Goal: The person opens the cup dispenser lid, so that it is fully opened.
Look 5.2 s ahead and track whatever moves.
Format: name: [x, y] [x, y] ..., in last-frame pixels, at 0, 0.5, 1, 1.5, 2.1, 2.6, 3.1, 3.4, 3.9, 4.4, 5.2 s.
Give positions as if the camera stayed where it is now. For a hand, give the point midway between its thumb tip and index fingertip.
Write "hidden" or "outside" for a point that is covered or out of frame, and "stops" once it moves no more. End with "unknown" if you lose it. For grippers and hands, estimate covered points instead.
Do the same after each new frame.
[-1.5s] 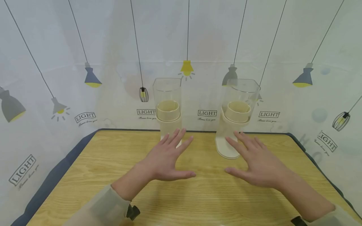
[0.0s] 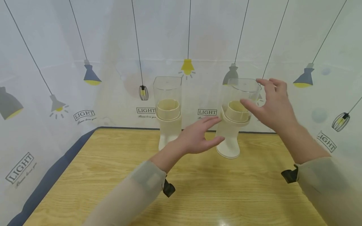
left hand: [220, 128] [221, 119] [221, 116] [222, 112] [225, 116] [226, 118] [225, 121] [226, 120] [231, 116] stops
right hand: [247, 92] [234, 92] [238, 96] [239, 97] [241, 98] [242, 100] [243, 101] [242, 102] [241, 100] [240, 97] [239, 94]

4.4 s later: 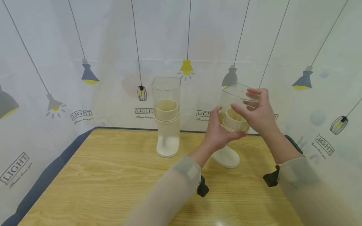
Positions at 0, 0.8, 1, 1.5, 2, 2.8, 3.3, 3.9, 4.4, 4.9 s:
clear plastic dispenser lid: [237, 106] [238, 106] [237, 106] [238, 106] [237, 106] [239, 105] [237, 106] [239, 105] [244, 104] [258, 98]
right hand: [239, 98] [239, 96] [238, 96] [239, 95] [239, 95] [237, 94] [236, 93] [235, 94] [243, 90] [260, 85]

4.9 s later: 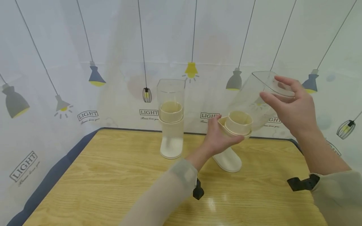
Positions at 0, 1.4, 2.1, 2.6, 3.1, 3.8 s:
clear plastic dispenser lid: [263, 100] [296, 137] [290, 147] [290, 145] stops
left hand: [229, 124] [226, 121] [226, 120] [226, 119] stops
right hand: [264, 88] [299, 124] [293, 136] [293, 135] stops

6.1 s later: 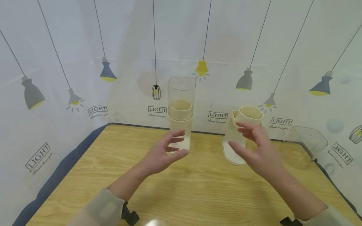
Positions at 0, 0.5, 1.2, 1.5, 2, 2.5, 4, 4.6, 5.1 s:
left hand: [187, 139] [166, 125] [171, 108] [178, 108] [178, 110] [179, 115] [184, 117] stops
right hand: [231, 132] [205, 119] [187, 95] [183, 95] [184, 96] [188, 98] [186, 98] [188, 95] [187, 95]

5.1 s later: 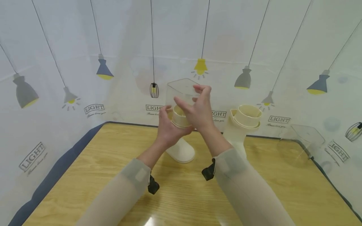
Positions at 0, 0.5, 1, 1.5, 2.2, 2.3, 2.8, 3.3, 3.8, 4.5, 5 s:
clear plastic dispenser lid: [183, 101] [182, 101] [184, 101] [184, 101] [182, 101] [185, 101] [191, 96] [205, 95] [244, 95] [297, 114] [307, 137]
right hand: [186, 93] [184, 94] [186, 92] [186, 91] [185, 94] [187, 94] [197, 87] [214, 86] [245, 87] [302, 107] [313, 128]

